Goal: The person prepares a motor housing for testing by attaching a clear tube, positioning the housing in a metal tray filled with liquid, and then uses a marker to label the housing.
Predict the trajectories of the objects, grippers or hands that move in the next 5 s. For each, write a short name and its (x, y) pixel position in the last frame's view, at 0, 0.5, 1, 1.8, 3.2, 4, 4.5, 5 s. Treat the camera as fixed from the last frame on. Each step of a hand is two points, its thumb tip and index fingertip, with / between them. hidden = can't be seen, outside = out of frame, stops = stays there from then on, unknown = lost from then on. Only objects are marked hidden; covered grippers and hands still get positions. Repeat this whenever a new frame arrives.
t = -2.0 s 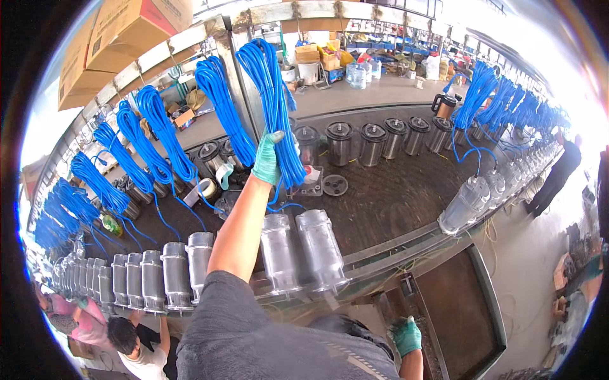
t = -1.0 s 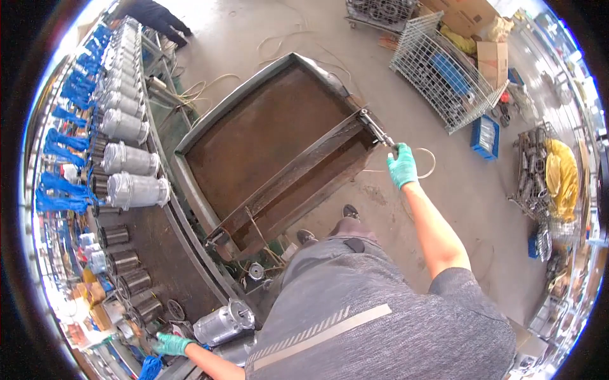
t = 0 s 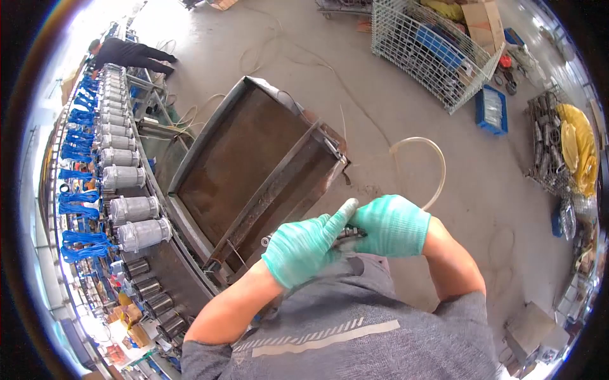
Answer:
clear tube with metal fitting: (440, 157) (361, 206) (159, 347) outside outside (415, 359) (508, 354) (554, 131)
left hand: (342, 252)/(346, 208) (289, 294)/(282, 276) (285, 367)/(279, 355) (286, 378)/(284, 373) (390, 375)/(398, 376) unknown
right hand: (353, 239)/(358, 224) (413, 101)/(415, 102) (111, 187)/(111, 194) (229, 378)/(237, 370) (342, 353)/(338, 345) (427, 319)/(410, 333) (484, 320)/(465, 343) (457, 84)/(449, 83)

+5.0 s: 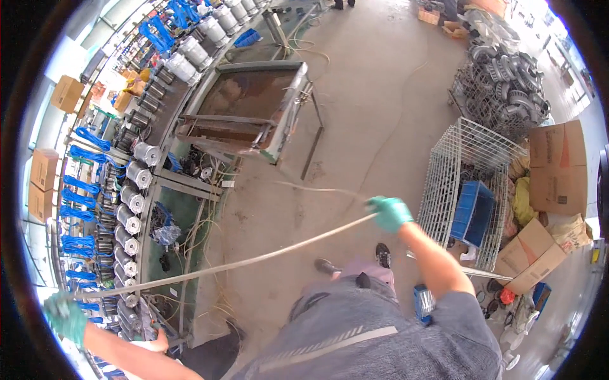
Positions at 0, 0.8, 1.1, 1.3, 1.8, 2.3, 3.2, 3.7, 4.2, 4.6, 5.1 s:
clear tube with metal fitting: (247, 261) (425, 197) (432, 189) (424, 208) (422, 208) (286, 213) (269, 94) (354, 62) (419, 20) (443, 16) (445, 15)
right hand: (377, 211)/(373, 203) (571, 168)/(571, 161) (565, 156)/(565, 150) (560, 145)/(560, 139) (541, 96)/(540, 90) outside (345, 5)/(349, 14) outside outside outside outside

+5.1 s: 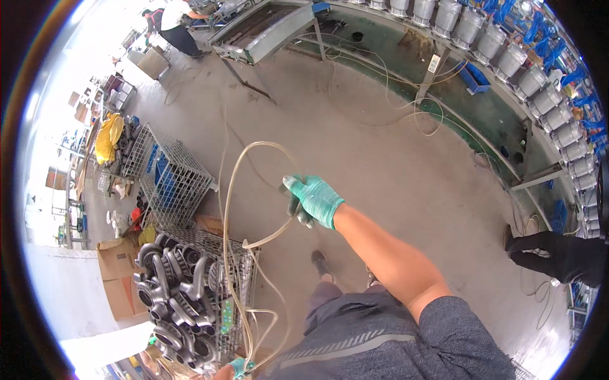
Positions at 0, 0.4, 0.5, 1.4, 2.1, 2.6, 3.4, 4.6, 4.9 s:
clear tube with metal fitting: (226, 237) (290, 255) (302, 235) (166, 208) (150, 185) (85, 121) (147, 133) (178, 35) (176, 70)
left hand: (241, 360)/(243, 362) (222, 307)/(225, 309) (221, 289)/(223, 291) (164, 266)/(168, 268) (145, 231)/(148, 231) (103, 231)/(104, 225) (138, 160)/(141, 164) (131, 55)/(133, 56) (137, 67)/(140, 69)
right hand: (286, 176)/(282, 191) (356, 192)/(346, 203) (383, 182)/(372, 191) (386, 88)/(392, 82) (223, 91)/(230, 87) (112, 48)/(117, 49) (334, 199)/(337, 201) (332, 150)/(332, 152) (337, 134)/(337, 136)

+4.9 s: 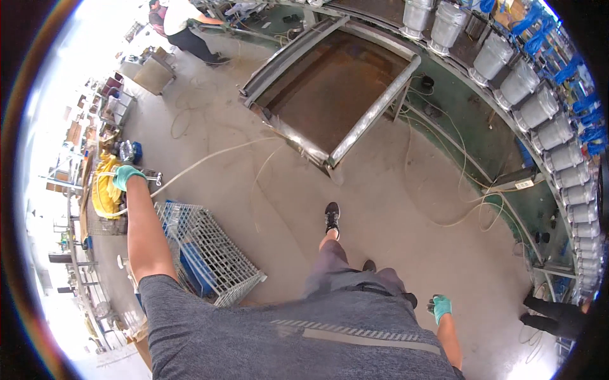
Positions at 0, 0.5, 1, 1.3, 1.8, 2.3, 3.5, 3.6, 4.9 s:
clear tube with metal fitting: (195, 165) (189, 85) (215, 82) (222, 84) (222, 84) hidden hidden hidden hidden
long translucent air hose: (466, 211) (466, 211) (466, 211) (466, 211) (466, 211) (466, 211) (458, 191) (458, 189) (471, 145)
left hand: (123, 158)/(128, 158) (210, 94)/(215, 95) (224, 97)/(229, 99) (215, 114)/(214, 118) (280, 237)/(279, 240) (434, 203)/(433, 202) (464, 231)/(460, 234) (463, 230)/(460, 234) (459, 211)/(457, 211)
right hand: (434, 298)/(432, 296) (442, 251)/(440, 249) (434, 256)/(432, 255) (446, 251)/(444, 250) (464, 270)/(464, 270) (471, 237)/(470, 236) (460, 194)/(462, 191) (461, 192)/(463, 189) (475, 152)/(477, 150)

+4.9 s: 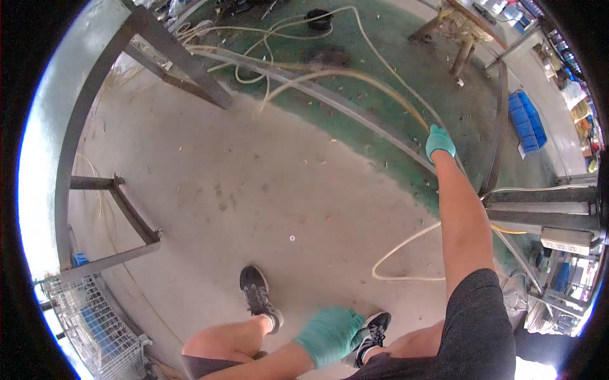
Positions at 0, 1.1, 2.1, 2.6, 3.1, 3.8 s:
long translucent air hose: (419, 114) (427, 254) (483, 144) (425, 148) (387, 283) (383, 224)
left hand: (358, 332)/(356, 326) (363, 341)/(360, 327) (371, 340)/(363, 330) (377, 346)/(367, 342) (383, 346)/(373, 342) (383, 344)/(371, 341)
right hand: (429, 129)/(434, 124) (446, 264)/(443, 257) (511, 143)/(514, 141) (425, 260)/(425, 256) (341, 290)/(341, 288) (396, 218)/(391, 212)

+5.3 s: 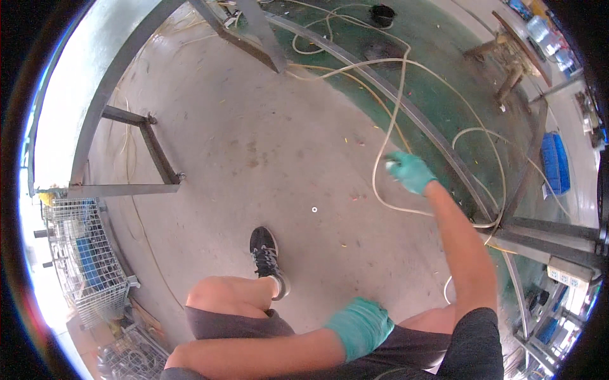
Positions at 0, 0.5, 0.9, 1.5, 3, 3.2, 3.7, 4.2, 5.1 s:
metal water tray on legs: (76, 85) (76, 85) (76, 85) (76, 85) (63, 95) (58, 107) (43, 171) (49, 230) (45, 250)
left hand: (385, 330)/(377, 327) (363, 313)/(363, 305) (173, 252)/(195, 246) (52, 196)/(64, 177) (81, 311)/(97, 298) (97, 329)/(107, 315) (133, 378)/(140, 365) outside/(176, 377) outside
right hand: (389, 164)/(388, 157) (290, 161)/(306, 148) (336, 232)/(340, 243) outside (192, 3)/(259, 61) (186, 11)/(291, 98) (446, 261)/(420, 250) (496, 181)/(463, 180) outside

